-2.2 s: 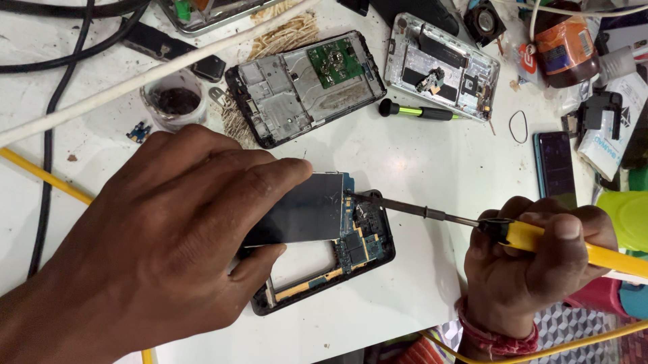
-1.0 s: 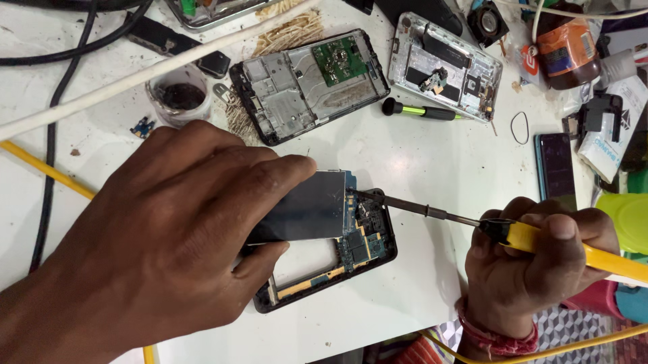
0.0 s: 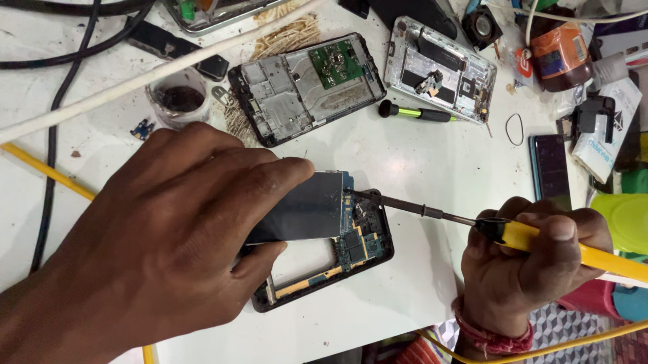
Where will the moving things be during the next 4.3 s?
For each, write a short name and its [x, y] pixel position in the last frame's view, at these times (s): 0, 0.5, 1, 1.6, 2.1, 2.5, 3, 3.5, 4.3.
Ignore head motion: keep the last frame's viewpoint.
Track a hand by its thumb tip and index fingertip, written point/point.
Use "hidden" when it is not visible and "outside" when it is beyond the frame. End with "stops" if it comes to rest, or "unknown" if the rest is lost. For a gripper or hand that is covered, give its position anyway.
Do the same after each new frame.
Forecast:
yellow soldering iron: [518, 236] [519, 234] [516, 235] [519, 235] [518, 234] [519, 233] [520, 233] [518, 231] [539, 234]
black phone frame with circuit board: [323, 253] [323, 253] [323, 253] [323, 253] [323, 253] [323, 253] [323, 253] [323, 253] [314, 243]
left hand: [276, 258]/[300, 162] [271, 256]/[299, 164] [273, 257]/[298, 165] [274, 258]/[299, 164] [272, 256]/[296, 162] [272, 259]/[296, 162] [269, 262]/[296, 165] [272, 260]/[295, 167] [266, 217]/[305, 169]
right hand: [520, 216]/[546, 217] [534, 223]/[544, 220] [482, 212]/[540, 216] [479, 216]/[550, 219] [473, 213]/[552, 217] [475, 216]/[550, 217] [494, 212]/[559, 220] [485, 214]/[560, 221] [579, 226]/[545, 221]

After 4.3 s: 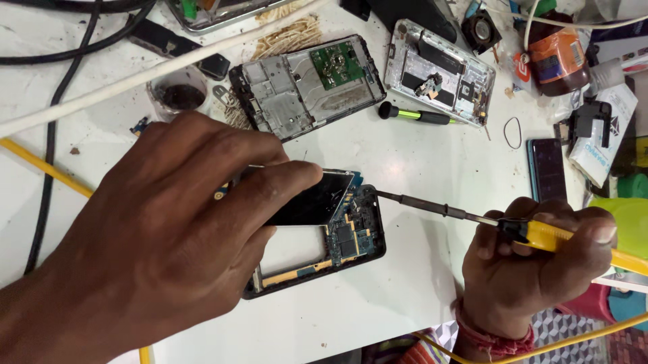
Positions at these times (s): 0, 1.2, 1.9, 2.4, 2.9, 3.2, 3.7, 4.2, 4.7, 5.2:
yellow soldering iron: [539, 235] [529, 241] [530, 254] [542, 263] [518, 268] [526, 267] [509, 268] [508, 271] [513, 284] [513, 289]
phone display panel with blue back: [294, 197] [294, 179] [292, 172] [302, 178] [302, 186] stops
black phone frame with circuit board: [314, 243] [307, 230] stops
left hand: [265, 216]/[306, 168] [274, 215]/[287, 141] [270, 219]/[289, 102] [278, 228]/[280, 132] [280, 229]/[289, 137] [282, 233]/[292, 135] [279, 235]/[294, 140] [282, 239]/[298, 142] stops
right hand: [579, 226]/[545, 221] [588, 264]/[541, 235] [590, 310]/[549, 239] [621, 325]/[552, 238] [582, 315]/[520, 236] [591, 327]/[526, 240] [560, 319]/[506, 242] [560, 296]/[509, 250] [550, 333]/[513, 259] [546, 335]/[513, 263]

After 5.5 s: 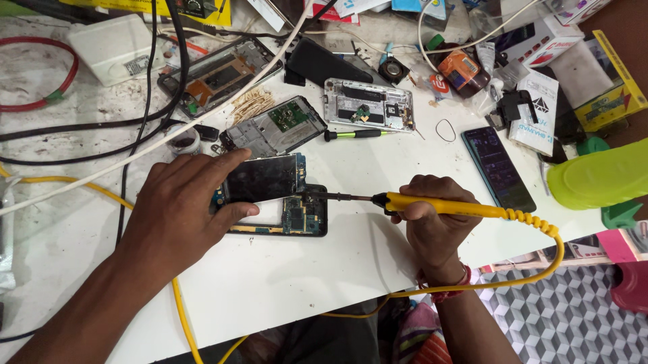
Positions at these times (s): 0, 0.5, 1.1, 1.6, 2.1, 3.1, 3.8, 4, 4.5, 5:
yellow soldering iron: [400, 202] [405, 199] [409, 196] [406, 196] [417, 181] [427, 174] [374, 227] [373, 230] [381, 232] [359, 230]
left hand: [254, 215]/[244, 153] [252, 211]/[240, 149] [247, 197]/[242, 158] [233, 182]/[233, 161] [233, 182]/[230, 170] [227, 182]/[228, 160] [236, 193]/[230, 166] [235, 192]/[230, 170] stops
right hand: [413, 214]/[408, 192] [426, 209]/[414, 189] [434, 204]/[420, 186] [425, 195]/[417, 187] [446, 162]/[424, 175] [449, 149]/[442, 161] [364, 284]/[387, 225] [361, 286]/[380, 227] [377, 291]/[393, 232] [334, 283]/[361, 229]

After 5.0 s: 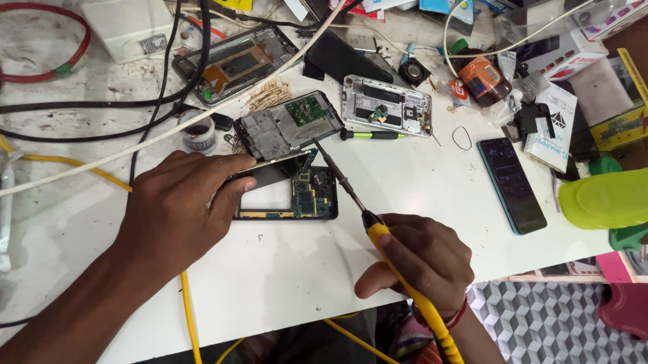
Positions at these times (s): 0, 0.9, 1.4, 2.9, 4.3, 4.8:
yellow soldering iron: [381, 237] [382, 232] [362, 239] [373, 237] [376, 229] [390, 226]
phone display panel with blue back: [269, 171] [263, 166] stops
right hand: [350, 289]/[383, 236] [350, 277]/[384, 232] [335, 248]/[349, 246] [342, 277]/[376, 236] [349, 268]/[383, 226] [366, 275]/[392, 228]

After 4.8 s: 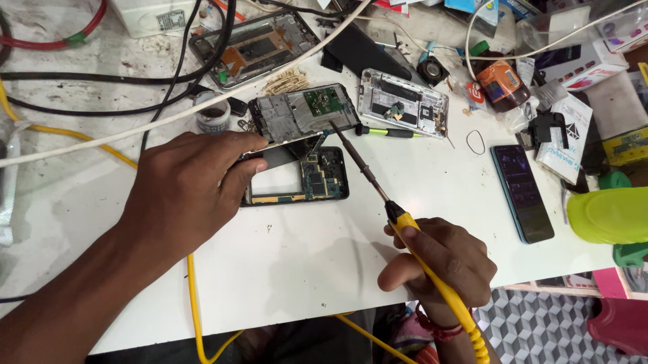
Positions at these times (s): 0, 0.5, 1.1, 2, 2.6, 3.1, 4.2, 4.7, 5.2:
yellow soldering iron: [406, 225] [400, 226] [424, 215] [431, 190] [450, 186] [439, 187] [401, 210] [389, 227] [430, 219]
phone display panel with blue back: [280, 151] [279, 152] [272, 148] [278, 150] [273, 149] [282, 154] [276, 148] [273, 147] [262, 132]
left hand: [263, 168]/[257, 145] [262, 165]/[258, 144] [262, 165]/[255, 138] [266, 169]/[258, 143] [262, 169]/[257, 144] [266, 177]/[260, 156] [259, 168]/[252, 149] [258, 168]/[250, 143] [232, 144]/[209, 125]
right hand: [378, 274]/[408, 228] [393, 253]/[409, 217] [452, 232]/[435, 208] [482, 196]/[432, 176] [516, 186]/[448, 174] [503, 191]/[442, 174] [396, 214]/[403, 200] [382, 225]/[391, 218] [432, 220]/[442, 204]

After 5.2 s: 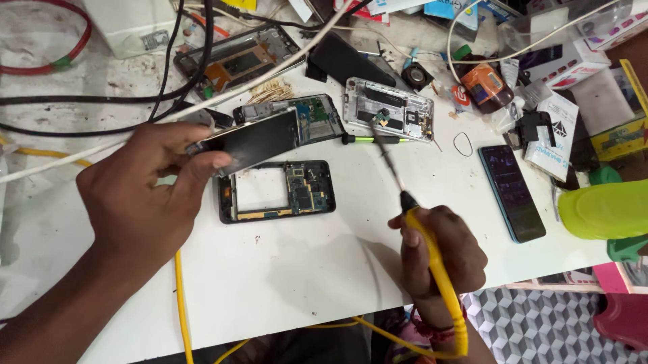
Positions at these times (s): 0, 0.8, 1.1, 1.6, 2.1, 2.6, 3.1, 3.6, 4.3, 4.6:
yellow soldering iron: [416, 220] [415, 211] [427, 199] [480, 107] [428, 134] [413, 131] [412, 130] [411, 131] [409, 130] [403, 130]
phone display panel with blue back: [251, 143] [282, 191] [288, 254] [277, 264] stops
black phone frame with circuit board: [276, 191] [284, 189] [289, 254] [277, 266] stops
grey phone chassis with green board: [294, 117] [294, 117] [294, 117] [288, 127] [288, 178] stops
left hand: [221, 156]/[198, 139] [256, 225]/[254, 195] [255, 246]/[262, 232] [277, 177]/[270, 155] [275, 201]/[275, 160] [278, 202]/[283, 173] [277, 201]/[283, 173] [275, 203]/[282, 173] [267, 204]/[277, 171] [276, 204]/[282, 150]
right hand: [418, 221]/[426, 206] [407, 214]/[422, 200] [413, 206]/[435, 188] [555, 81]/[487, 100] [484, 101]/[431, 127] [465, 96]/[415, 125] [463, 97]/[415, 124] [460, 97]/[412, 126] [451, 100]/[409, 125] [441, 99]/[400, 124]

